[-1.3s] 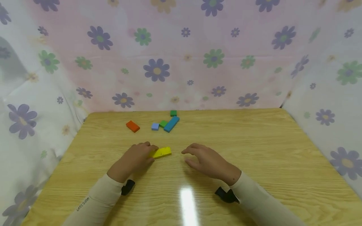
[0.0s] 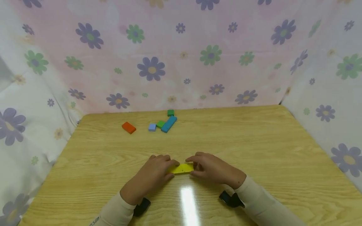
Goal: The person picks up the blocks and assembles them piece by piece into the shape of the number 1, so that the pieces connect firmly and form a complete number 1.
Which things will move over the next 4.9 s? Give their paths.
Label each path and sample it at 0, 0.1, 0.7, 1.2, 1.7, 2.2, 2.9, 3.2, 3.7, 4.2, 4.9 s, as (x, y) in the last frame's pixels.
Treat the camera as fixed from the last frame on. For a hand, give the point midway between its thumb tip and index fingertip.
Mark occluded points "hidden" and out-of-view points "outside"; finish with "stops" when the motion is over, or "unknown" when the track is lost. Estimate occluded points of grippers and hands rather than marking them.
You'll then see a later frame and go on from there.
red rectangular block: (129, 127) (129, 127) (129, 127) (129, 127) (129, 127) (129, 127) (129, 127) (129, 127) (131, 127) (130, 128) (137, 133)
left hand: (180, 172) (180, 172) (181, 172) (181, 172) (171, 158) (159, 143) (142, 131) (138, 130) (137, 132) (137, 133) (143, 139)

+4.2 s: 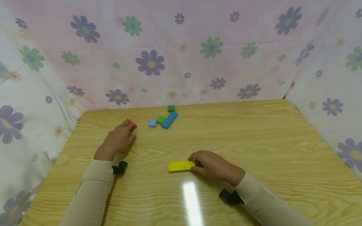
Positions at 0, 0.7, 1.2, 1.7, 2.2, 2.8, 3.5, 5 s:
red rectangular block: (130, 125) (137, 129) (141, 132) (146, 133) (154, 135) (160, 139) (169, 143) (179, 149)
left hand: (137, 130) (143, 135) (148, 138) (153, 141) (160, 144) (165, 148) (174, 153) (182, 162)

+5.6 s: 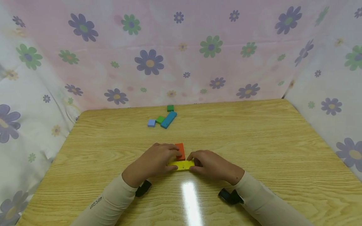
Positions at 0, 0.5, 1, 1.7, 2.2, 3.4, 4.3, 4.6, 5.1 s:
long blue block: (169, 119) (169, 119) (169, 119) (169, 119) (169, 119) (168, 120) (173, 127) (174, 129) (175, 131)
right hand: (192, 166) (191, 166) (191, 166) (191, 151) (182, 130) (172, 126) (178, 132) (179, 135) (180, 137)

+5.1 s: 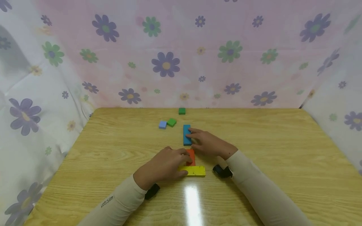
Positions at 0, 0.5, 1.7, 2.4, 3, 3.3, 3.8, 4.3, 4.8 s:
right hand: (192, 141) (192, 142) (193, 145) (194, 146) (193, 145) (193, 145) (193, 144) (195, 140) (194, 128)

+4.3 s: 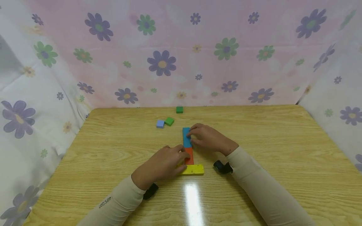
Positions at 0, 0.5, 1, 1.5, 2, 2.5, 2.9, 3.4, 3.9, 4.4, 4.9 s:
dark green square block: (179, 110) (179, 110) (179, 110) (179, 110) (178, 110) (179, 110) (180, 112) (182, 115) (183, 119) (184, 122) (185, 123)
right hand: (192, 139) (192, 126) (188, 118) (185, 116) (185, 114) (185, 115) (185, 117) (188, 119) (189, 122) (191, 124) (191, 127)

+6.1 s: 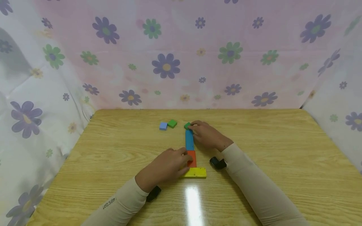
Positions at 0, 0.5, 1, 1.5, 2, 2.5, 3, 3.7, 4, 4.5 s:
left hand: (194, 165) (195, 166) (193, 165) (194, 165) (188, 158) (182, 151) (182, 141) (178, 134) stops

